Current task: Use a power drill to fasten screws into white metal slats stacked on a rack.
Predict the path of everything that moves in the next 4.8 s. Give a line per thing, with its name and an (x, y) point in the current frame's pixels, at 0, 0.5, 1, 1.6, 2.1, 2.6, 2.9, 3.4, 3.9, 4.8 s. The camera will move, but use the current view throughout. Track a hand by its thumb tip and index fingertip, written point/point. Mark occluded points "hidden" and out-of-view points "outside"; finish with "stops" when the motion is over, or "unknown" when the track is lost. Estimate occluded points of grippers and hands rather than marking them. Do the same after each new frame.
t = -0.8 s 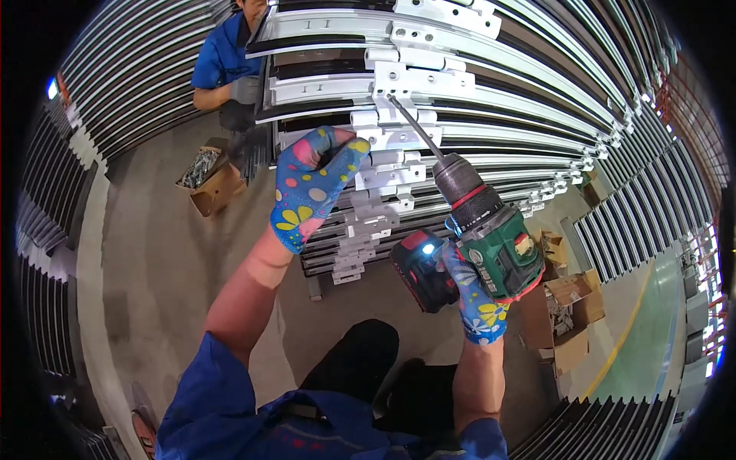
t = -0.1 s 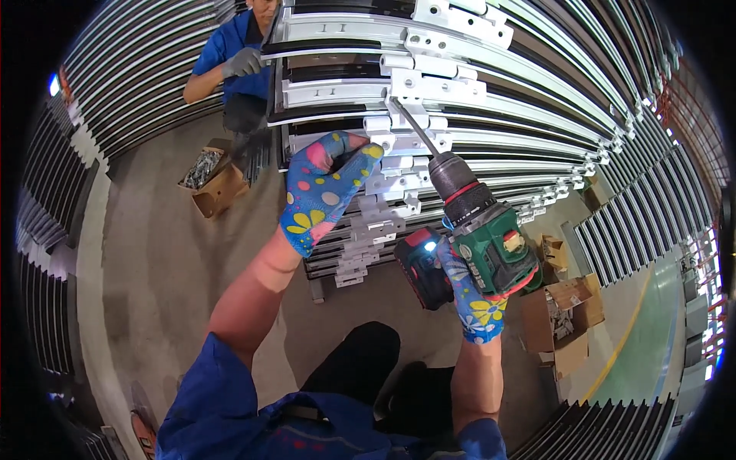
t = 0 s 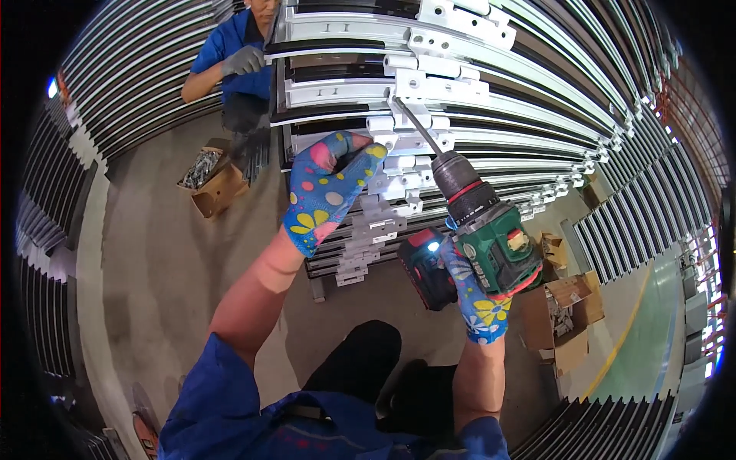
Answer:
green cordless power drill: (483, 231) (513, 210) (512, 219) (491, 225) (489, 227) (489, 230) (493, 229) (494, 226) (520, 207) (519, 217)
right hand: (443, 255)/(450, 238) (486, 229)/(486, 210) (477, 240)/(480, 219) (468, 243)/(464, 223) (465, 246)/(464, 226) (458, 248)/(461, 222) (461, 249)/(465, 224) (462, 245)/(464, 224) (489, 240)/(493, 213) (482, 251)/(491, 229)

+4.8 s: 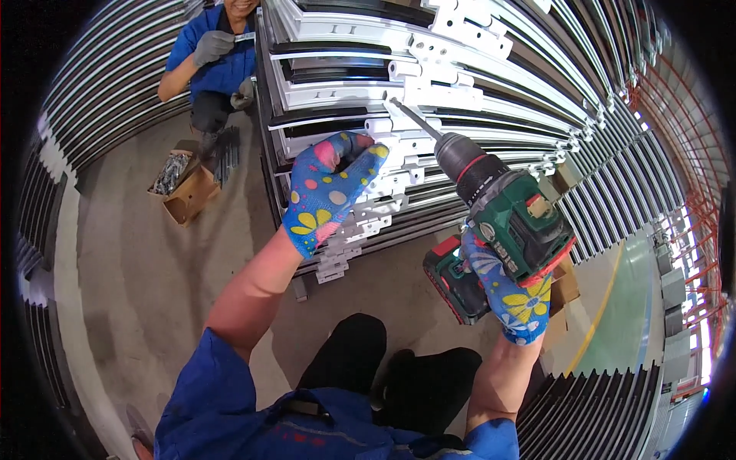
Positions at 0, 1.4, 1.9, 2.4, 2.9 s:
green cordless power drill: (506, 210) (528, 201) (525, 227) (531, 228) (526, 239)
left hand: (382, 155)/(374, 151) (395, 155)/(393, 148) (426, 148)/(421, 141) stops
right hand: (473, 243)/(481, 222) (494, 229)/(499, 211) (484, 239)/(480, 222) (487, 237)/(486, 221) (477, 243)/(482, 223)

